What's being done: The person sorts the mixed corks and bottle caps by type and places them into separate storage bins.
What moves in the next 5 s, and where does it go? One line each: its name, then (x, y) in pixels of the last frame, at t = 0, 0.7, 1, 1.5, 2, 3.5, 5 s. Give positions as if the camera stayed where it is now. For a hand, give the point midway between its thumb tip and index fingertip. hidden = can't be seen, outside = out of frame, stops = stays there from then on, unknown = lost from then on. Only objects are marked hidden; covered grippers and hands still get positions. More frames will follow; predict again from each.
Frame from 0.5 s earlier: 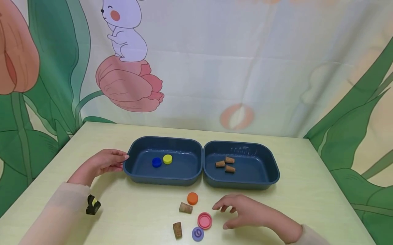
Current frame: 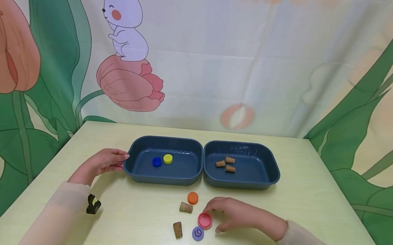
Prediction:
pink bottle cap: (205, 220) (205, 221) (205, 221) (207, 218) (211, 211) (211, 151) (191, 134)
right hand: (204, 211) (201, 210) (200, 210) (201, 208) (205, 201) (205, 150) (188, 133)

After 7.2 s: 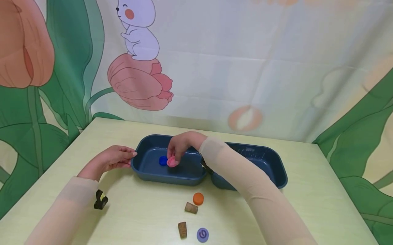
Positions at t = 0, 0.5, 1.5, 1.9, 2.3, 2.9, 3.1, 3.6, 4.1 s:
pink bottle cap: (173, 162) (171, 168) stops
right hand: (171, 157) (169, 162) (169, 161) (170, 161) (172, 152) (186, 135) (193, 135) (211, 146) (222, 164)

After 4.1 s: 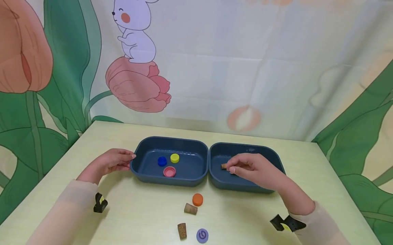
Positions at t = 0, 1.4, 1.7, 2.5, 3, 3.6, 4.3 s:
purple bottle cap: (202, 235) (202, 235) (202, 235) (203, 236) (202, 237) (204, 232) (209, 204)
right hand: (221, 165) (201, 224) (199, 227) (198, 225) (197, 226) (200, 221) (204, 195)

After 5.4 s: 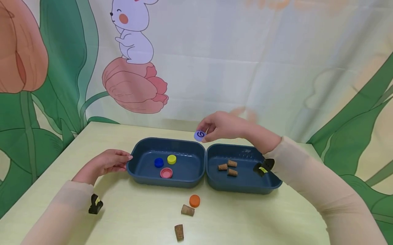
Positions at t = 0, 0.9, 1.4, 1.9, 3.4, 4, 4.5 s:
purple bottle cap: (200, 135) (193, 132) (183, 138) (179, 147) (174, 161) stops
yellow bottle cap: (171, 159) (171, 159) (171, 159) (171, 159) (167, 157) (164, 156) (163, 156)
right hand: (196, 136) (190, 132) (181, 138) (177, 145) (173, 157) stops

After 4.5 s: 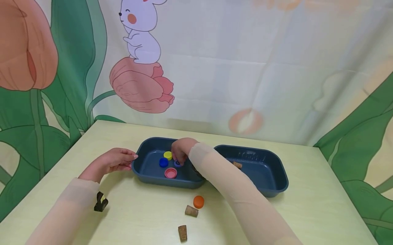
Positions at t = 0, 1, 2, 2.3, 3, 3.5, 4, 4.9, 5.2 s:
dark brown cork: (182, 233) (182, 233) (182, 233) (182, 233) (182, 233) (185, 231) (186, 229) (195, 227) (214, 221)
right hand: (178, 159) (184, 143) (191, 163) (191, 180) (185, 220) (182, 222) (184, 220) (193, 215) (209, 210)

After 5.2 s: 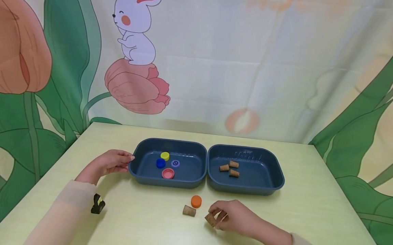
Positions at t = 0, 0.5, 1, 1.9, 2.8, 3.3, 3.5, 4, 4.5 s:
dark brown cork: (211, 220) (233, 211) (247, 209) (266, 175) (262, 150) (251, 155) (250, 156) (249, 160) (246, 165)
right hand: (206, 210) (225, 203) (238, 201) (255, 169) (250, 148) (242, 152) (241, 153) (239, 155) (237, 160)

